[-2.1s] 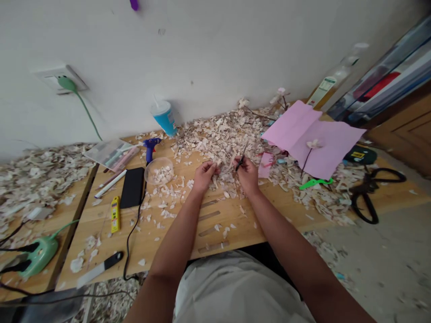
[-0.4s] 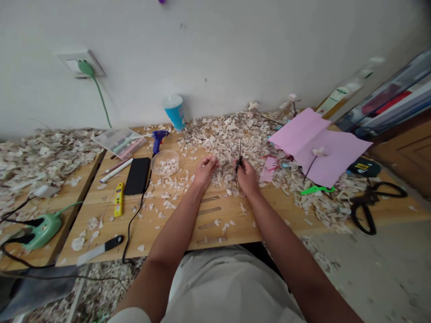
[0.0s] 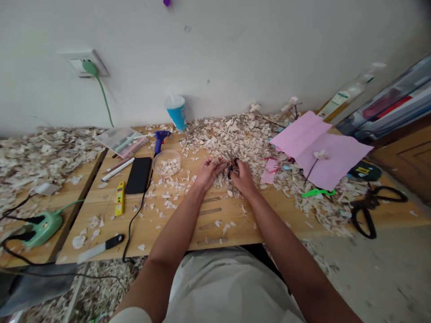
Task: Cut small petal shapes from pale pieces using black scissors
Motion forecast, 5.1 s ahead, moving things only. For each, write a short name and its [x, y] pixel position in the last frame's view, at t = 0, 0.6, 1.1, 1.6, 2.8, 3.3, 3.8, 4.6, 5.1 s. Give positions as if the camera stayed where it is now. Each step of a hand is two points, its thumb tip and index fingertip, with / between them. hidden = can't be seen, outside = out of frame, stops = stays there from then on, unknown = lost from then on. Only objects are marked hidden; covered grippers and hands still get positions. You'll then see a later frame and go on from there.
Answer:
small pale piece: [224, 163] [216, 161] stops
left hand: [219, 161]/[215, 162] [211, 156]/[211, 159] [213, 158]/[210, 158] [216, 161]/[213, 159] stops
right hand: [228, 170]/[231, 164] [228, 171]/[228, 168] [227, 173]/[227, 172] [229, 171]/[228, 171] [227, 174]/[228, 173] [228, 173]/[228, 172] stops

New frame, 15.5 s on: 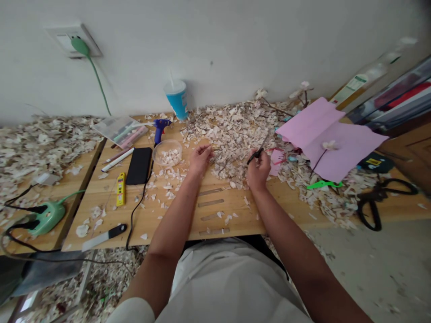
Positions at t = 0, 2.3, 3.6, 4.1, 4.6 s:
black-handled scissors: [257, 154] [271, 267] [243, 174] [238, 173] [237, 174]
small pale piece: [211, 148] hidden [218, 157] [221, 161] hidden
left hand: [211, 146]/[210, 147] [250, 217]/[259, 206] [218, 160]/[218, 158] [219, 160]/[220, 163] unknown
right hand: [252, 154]/[252, 151] [259, 266]/[246, 250] [244, 182]/[244, 176] [241, 179]/[240, 175] [240, 180]/[239, 176]

